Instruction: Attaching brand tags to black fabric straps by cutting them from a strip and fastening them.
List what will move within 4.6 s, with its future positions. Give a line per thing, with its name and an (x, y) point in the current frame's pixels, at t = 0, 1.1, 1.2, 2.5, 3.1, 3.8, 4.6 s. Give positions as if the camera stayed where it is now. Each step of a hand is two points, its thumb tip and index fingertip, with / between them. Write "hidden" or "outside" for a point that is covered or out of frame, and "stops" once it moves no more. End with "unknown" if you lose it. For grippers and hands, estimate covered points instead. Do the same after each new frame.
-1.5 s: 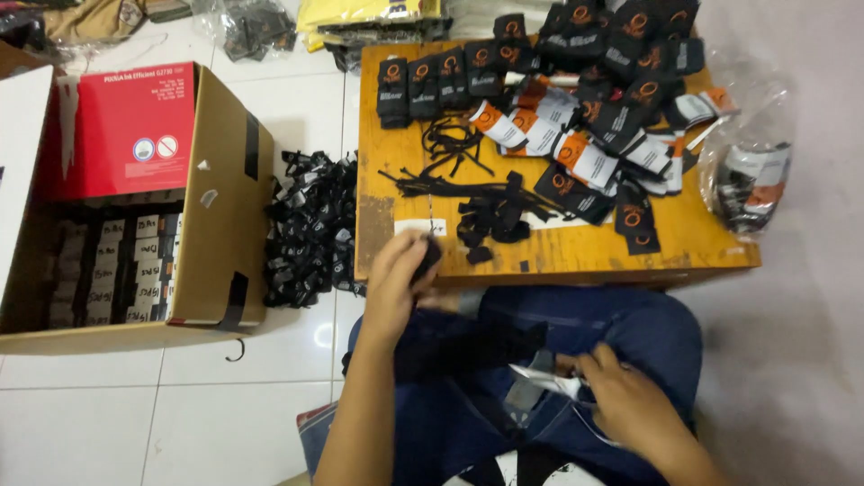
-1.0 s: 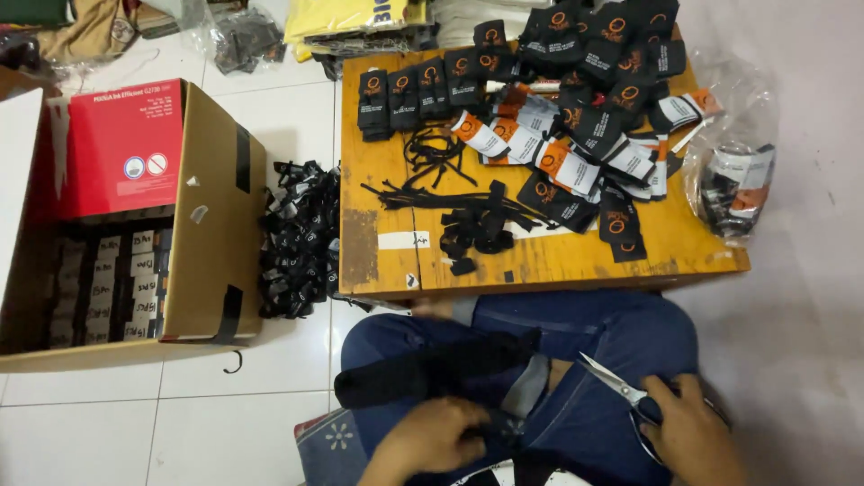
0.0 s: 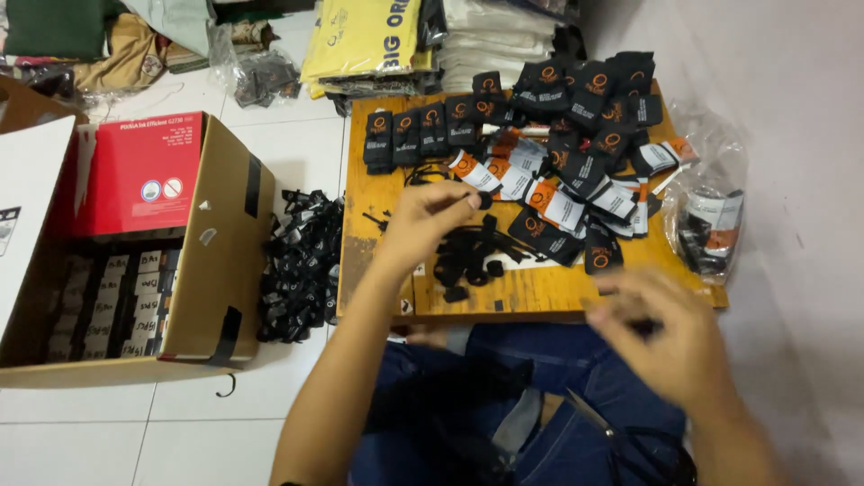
thin black fabric strap: (482, 200) (481, 146) (479, 146) (488, 132) (489, 126) (485, 124) (513, 162)
left hand: (477, 206)/(481, 204) (463, 137)/(468, 139) (459, 135)/(463, 135) (466, 141)/(472, 146) (444, 124)/(452, 135) (426, 113)/(428, 122) (510, 181)/(512, 158)
right hand: (590, 316)/(596, 282) (499, 152)/(501, 150) (499, 150)/(506, 154) (516, 124)/(507, 122) (533, 116)/(529, 119) (535, 116)/(546, 130) (521, 145)/(524, 153)

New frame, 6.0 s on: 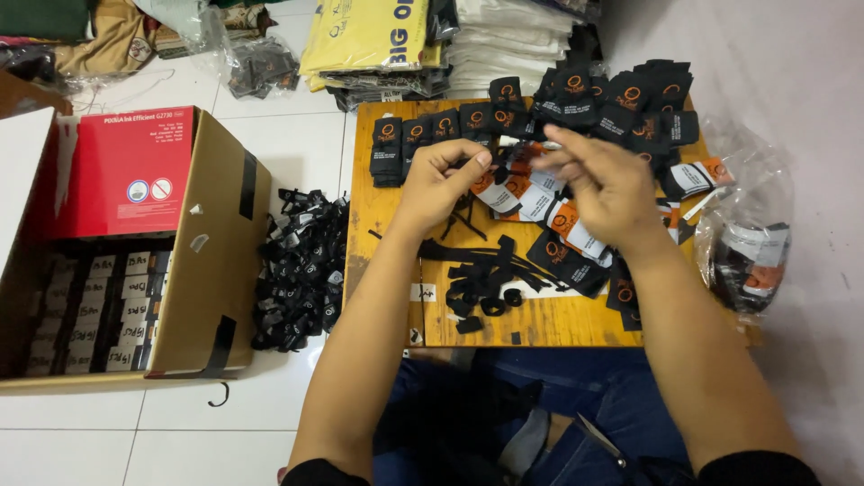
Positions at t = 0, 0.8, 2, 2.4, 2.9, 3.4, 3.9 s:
thin black fabric strap: (502, 165) (521, 165) (569, 166) (553, 174) (520, 169) (490, 187) (496, 174)
left hand: (484, 159)/(492, 165) (491, 167)/(498, 169) (516, 190)/(523, 196) (516, 178)/(524, 188) (498, 166)/(498, 165) (458, 137)/(471, 156) (464, 136)/(463, 146)
right hand: (563, 158)/(550, 128) (544, 169)/(545, 171) (646, 116)/(646, 129) (623, 163)/(609, 172) (531, 194)/(539, 159) (513, 213)/(524, 219) (526, 190)/(519, 190)

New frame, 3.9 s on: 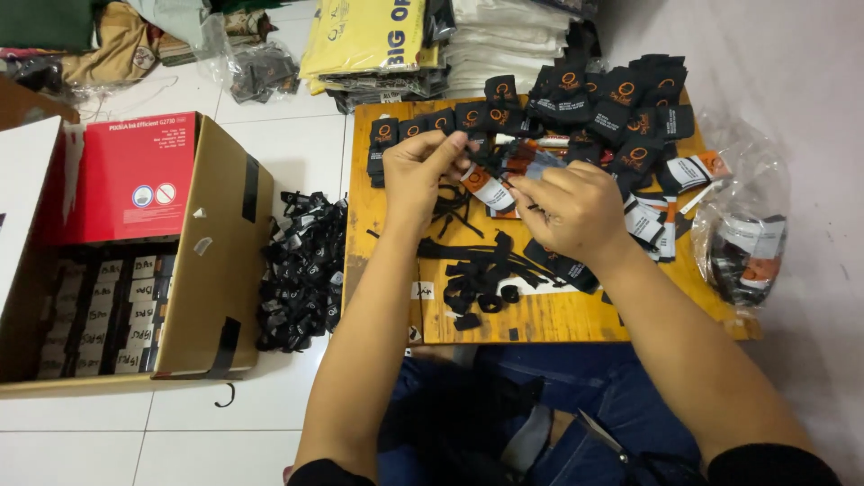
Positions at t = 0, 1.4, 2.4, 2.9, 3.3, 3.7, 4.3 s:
thin black fabric strap: (491, 170) (473, 162) (439, 159) (432, 171) (427, 191) (436, 203) (430, 206)
left hand: (459, 133)/(459, 143) (407, 118)/(411, 124) (347, 115)/(357, 135) (318, 135)/(335, 136) (315, 136)/(341, 156) (352, 133)/(356, 172) (357, 131)/(367, 178)
right hand: (521, 185)/(515, 185) (522, 178)/(527, 177) (516, 178)/(522, 192) (513, 190)/(527, 195) (512, 228)/(532, 243) (514, 244)/(553, 252) (499, 273)/(493, 265)

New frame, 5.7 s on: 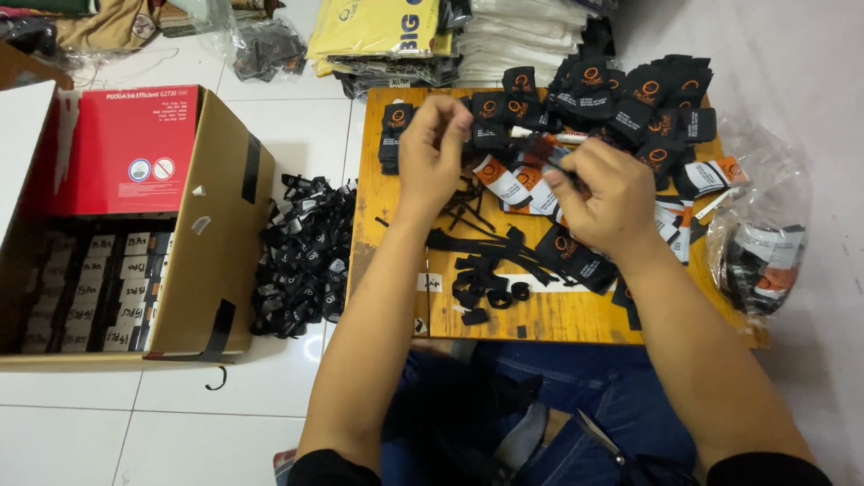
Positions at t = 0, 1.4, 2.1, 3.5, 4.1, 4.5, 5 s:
thin black fabric strap: (513, 149) (528, 161) (549, 215) (543, 446) outside outside outside
left hand: (465, 113)/(469, 117) (512, 159)/(500, 142) (495, 152)/(494, 138) (452, 484)/(463, 468) outside outside outside
right hand: (545, 172)/(563, 176) (540, 173)/(544, 174) (612, 276)/(595, 288) (666, 418)/(678, 398) (681, 426)/(717, 451) (681, 442)/(672, 405) (733, 447)/(748, 462)

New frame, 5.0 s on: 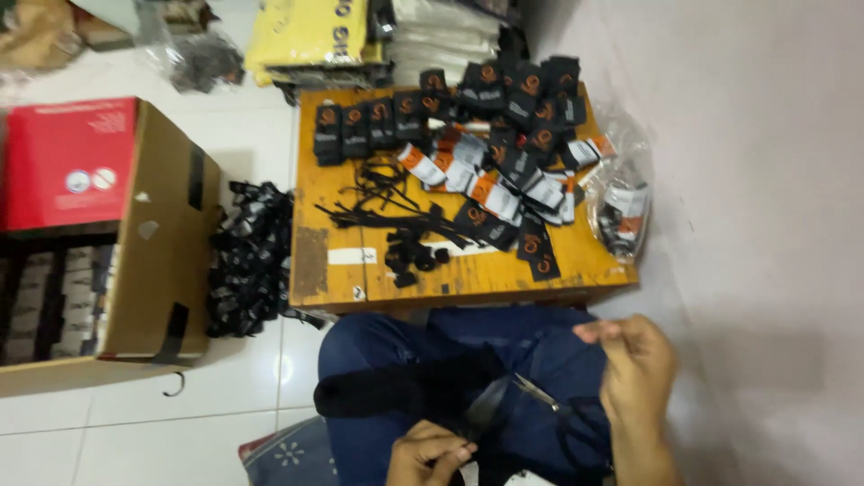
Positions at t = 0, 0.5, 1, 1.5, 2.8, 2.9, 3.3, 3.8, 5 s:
thin black fabric strap: (527, 392) (492, 374) (465, 328) (418, 300) (444, 344) (445, 347) (444, 340) (448, 348) (465, 338)
left hand: (470, 456)/(471, 451) (435, 425)/(417, 433) (376, 360)/(372, 364) (322, 251)/(321, 247) (442, 370)/(428, 316) (453, 371)/(443, 327) (430, 343)/(442, 342) (445, 355)/(442, 379) (447, 354)/(452, 351)
right hand: (603, 330)/(612, 337) (596, 309)/(596, 312) (561, 306)/(579, 300) (517, 336)/(520, 342) (464, 337)/(458, 333) (460, 351)/(458, 346) (468, 348)/(471, 348) (453, 362)/(448, 340) (469, 350)/(461, 341)

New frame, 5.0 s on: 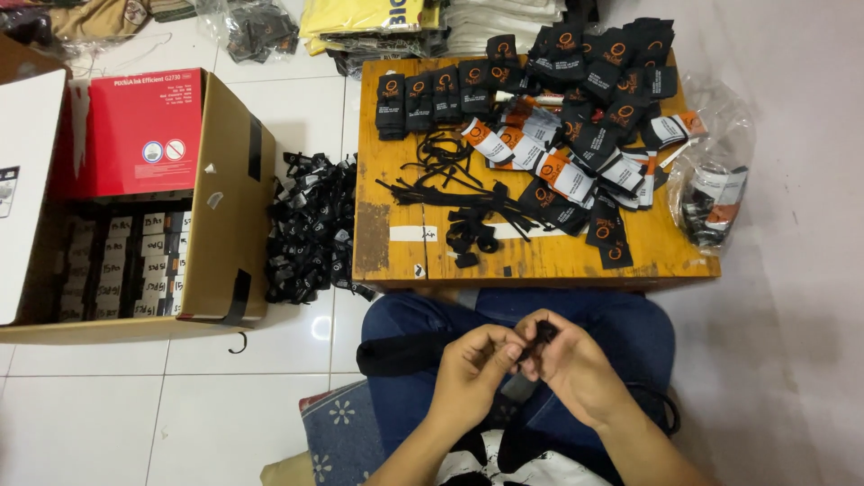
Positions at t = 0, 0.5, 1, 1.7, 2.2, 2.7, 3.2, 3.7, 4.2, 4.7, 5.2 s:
thin black fabric strap: (536, 337) (510, 342) (519, 347) (524, 363) (487, 381) (491, 348) (497, 330) (521, 333) (527, 332) (548, 353) (521, 358)
left hand: (517, 353)/(521, 350) (469, 351)/(475, 346) (465, 373)/(477, 354) (467, 389)/(471, 395) (475, 388)/(478, 396) (427, 355)/(433, 355) (392, 330)/(399, 327) (407, 334)/(421, 342) (419, 342)/(428, 352) (454, 377)/(454, 374) (430, 375)/(411, 368)
right hand: (539, 350)/(530, 340) (559, 334)/(542, 325) (584, 318)/(575, 309) (585, 316)/(580, 329) (496, 401)/(486, 377) (554, 350)/(550, 344) (611, 335)/(617, 328) (654, 315)/(644, 338) (692, 299)/(685, 340) (692, 292)/(661, 298) (660, 295)/(667, 323)

